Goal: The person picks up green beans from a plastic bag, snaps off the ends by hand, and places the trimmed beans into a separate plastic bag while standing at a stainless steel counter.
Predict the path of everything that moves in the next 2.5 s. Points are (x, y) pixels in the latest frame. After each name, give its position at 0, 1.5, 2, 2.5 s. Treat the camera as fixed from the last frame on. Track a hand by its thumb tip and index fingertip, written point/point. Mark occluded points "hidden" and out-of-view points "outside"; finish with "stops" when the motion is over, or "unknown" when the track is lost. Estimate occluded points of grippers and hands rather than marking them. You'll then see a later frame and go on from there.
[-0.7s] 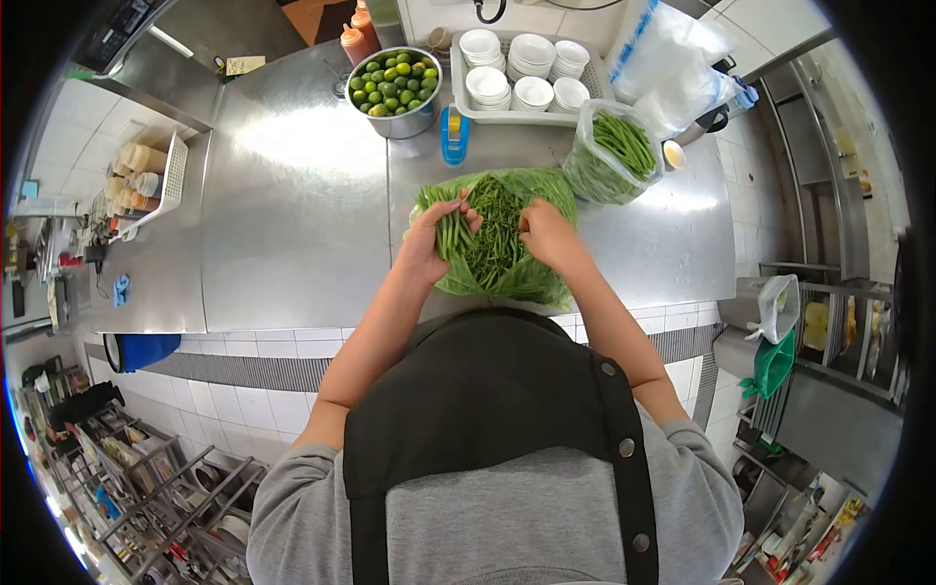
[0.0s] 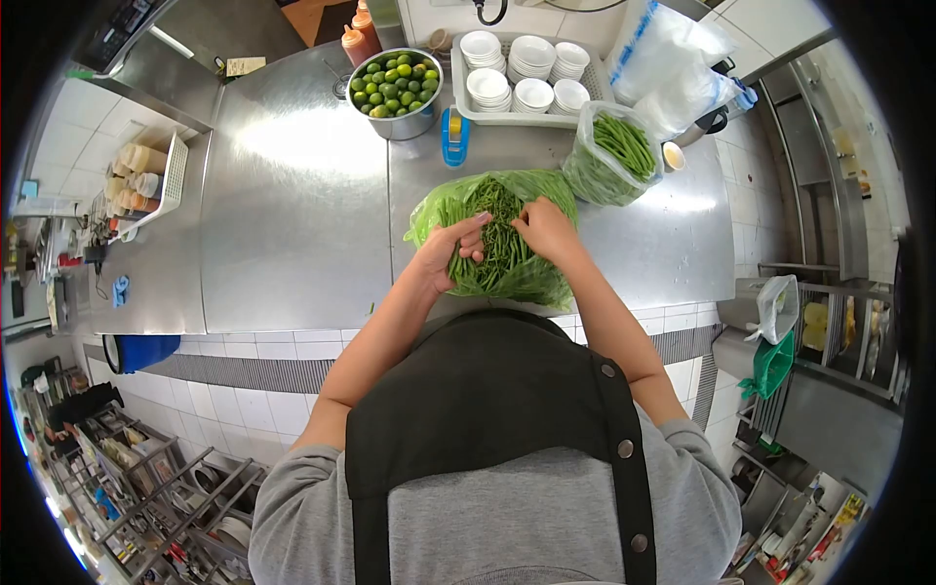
bunch of green beans: (462, 252) (434, 213) (435, 205) (428, 214)
left hand: (482, 215)/(488, 220) (442, 184)/(453, 179) (468, 189)/(464, 182) (441, 188)/(446, 188)
right hand: (522, 228)/(527, 222) (491, 225)/(486, 229) (507, 210)/(511, 210) (531, 188)/(530, 185)

